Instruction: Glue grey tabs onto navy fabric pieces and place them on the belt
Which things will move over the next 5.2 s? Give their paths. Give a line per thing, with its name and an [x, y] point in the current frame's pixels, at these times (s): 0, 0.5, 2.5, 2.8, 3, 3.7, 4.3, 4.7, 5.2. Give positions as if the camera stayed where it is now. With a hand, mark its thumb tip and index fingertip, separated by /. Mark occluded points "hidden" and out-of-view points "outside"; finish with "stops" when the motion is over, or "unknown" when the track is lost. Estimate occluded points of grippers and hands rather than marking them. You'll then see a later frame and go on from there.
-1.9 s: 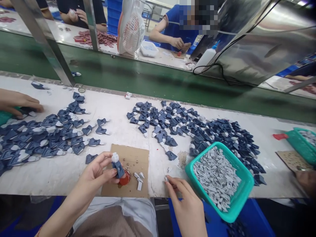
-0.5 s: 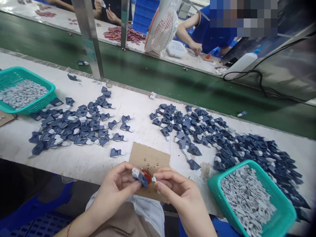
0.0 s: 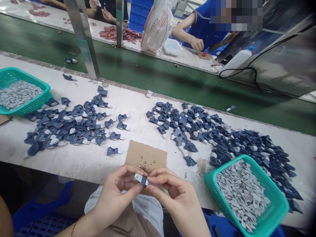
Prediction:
navy piece with grey tip: [141, 180] [146, 175] [129, 68] [129, 68] [129, 68] hidden hidden hidden hidden
navy piece with grey tip: [231, 108] [231, 108] [231, 108] [239, 80] [247, 77] [147, 162] [121, 186] [125, 188] [130, 194]
small grey tab: hidden hidden hidden hidden hidden [156, 178] [141, 174] [147, 181] [141, 183]
left hand: [144, 182]/[143, 176] [151, 179]/[148, 171] [184, 97]/[183, 94] [201, 98]/[200, 94] [206, 95]/[203, 93] [141, 149]/[142, 146] [127, 171]/[132, 163] [136, 170]/[134, 170] [142, 172]/[141, 173]
right hand: [148, 185]/[148, 185] [159, 181]/[154, 175] unknown

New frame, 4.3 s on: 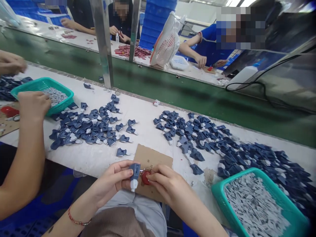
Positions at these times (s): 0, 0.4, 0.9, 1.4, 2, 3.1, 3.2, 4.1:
navy piece with grey tip: [135, 175] [138, 176] [143, 180] [152, 181] [162, 151] [148, 86] stops
small grey tab: [148, 176] [155, 179] [149, 180] [154, 189] hidden hidden hidden hidden
navy piece with grey tip: hidden hidden hidden hidden hidden [161, 121] [161, 121] [151, 127]
left hand: [137, 169]/[140, 163] [144, 169]/[142, 170] [150, 171]/[149, 173] [158, 179]/[161, 185] [156, 152]/[149, 157] [162, 112]/[160, 114] [163, 122]/[161, 121] [149, 124]/[152, 126]
right hand: [152, 179]/[146, 182] [157, 178]/[151, 178] [153, 181]/[146, 183] [155, 190]/[151, 176] [238, 189]/[233, 188] unknown

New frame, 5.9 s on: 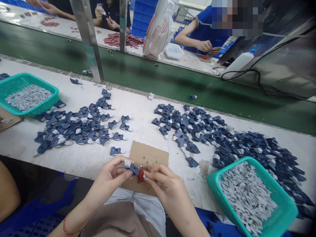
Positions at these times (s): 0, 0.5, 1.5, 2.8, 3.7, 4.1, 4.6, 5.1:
navy piece with grey tip: [132, 168] [144, 176] [150, 187] [153, 175] [162, 163] [177, 175] [182, 184] [179, 182]
small grey tab: [145, 175] [152, 179] [158, 191] [173, 186] [179, 179] hidden hidden hidden
left hand: [134, 169]/[134, 165] [147, 180]/[145, 175] [152, 189]/[157, 184] [155, 172]/[159, 168] [172, 167]/[174, 165] [182, 177]/[185, 177] [189, 191]/[187, 186] [188, 151]/[189, 153]
right hand: [148, 174]/[142, 180] [154, 181]/[151, 178] [154, 193]/[153, 173] [171, 185]/[177, 171] [182, 182]/[179, 181] [189, 187]/[182, 183] [245, 196]/[236, 190] [236, 189]/[227, 182]

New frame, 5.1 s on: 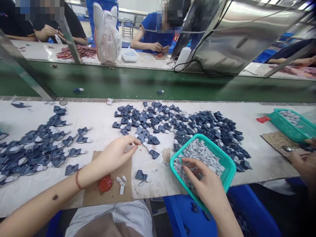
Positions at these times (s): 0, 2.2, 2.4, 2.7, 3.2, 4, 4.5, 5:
navy piece with grey tip: [160, 92] [135, 89] [131, 102] [116, 142] [94, 179] [72, 176] [52, 176] [31, 182]
small grey tab: hidden [183, 171] [173, 174] [160, 179] [162, 184] [161, 185] [160, 185] hidden
left hand: [137, 145]/[141, 146] [139, 87]/[139, 87] [133, 98]/[136, 98] [118, 138]/[121, 136] [103, 173]/[110, 173] [90, 172]/[97, 166] [83, 174]/[90, 169] [82, 184]/[83, 179]

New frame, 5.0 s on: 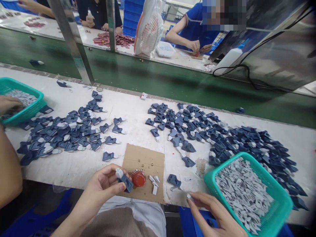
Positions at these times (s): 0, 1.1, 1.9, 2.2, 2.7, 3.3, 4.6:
navy piece with grey tip: [124, 180] [128, 182] [145, 192] [153, 198] [160, 198] [159, 183] [133, 82]
small grey tab: hidden [148, 184] [152, 195] [157, 203] [162, 203] [159, 184] hidden
left hand: [128, 180]/[125, 174] [132, 186]/[129, 178] [149, 197]/[150, 190] [153, 201]/[159, 189] [158, 200]/[167, 186] [160, 185]/[158, 176] [133, 87]/[131, 78]

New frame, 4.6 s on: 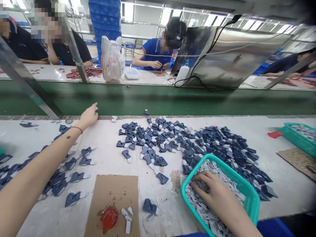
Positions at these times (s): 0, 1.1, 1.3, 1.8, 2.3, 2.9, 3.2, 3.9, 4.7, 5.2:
navy piece with grey tip: [96, 109] [76, 113] [76, 113] [76, 113] [76, 113] [76, 113] [76, 113] [76, 113] [76, 113] hidden
navy piece with grey tip: [147, 112] [133, 107] [131, 111] [111, 177] [96, 219] [92, 224] [82, 221] [77, 228] [98, 225] [99, 230]
small grey tab: hidden [191, 185] [179, 216] [161, 222] [157, 223] [158, 226] [151, 228] [100, 217] [100, 225] [99, 236]
left hand: [100, 112]/[98, 105] [138, 108]/[137, 107] [130, 111]/[133, 109] [112, 179]/[116, 171] [100, 221]/[102, 212] [92, 229]/[97, 217] [79, 221]/[87, 211] [74, 230]/[80, 212] [95, 235]/[90, 225] outside/[97, 228]
right hand: [192, 179]/[190, 182] [195, 186]/[196, 190] [184, 215]/[185, 220] [165, 220]/[160, 219] [161, 228]/[159, 224] [160, 236]/[160, 223] [151, 230]/[151, 228] [103, 216]/[99, 225] [98, 227]/[103, 220] outside/[101, 236]

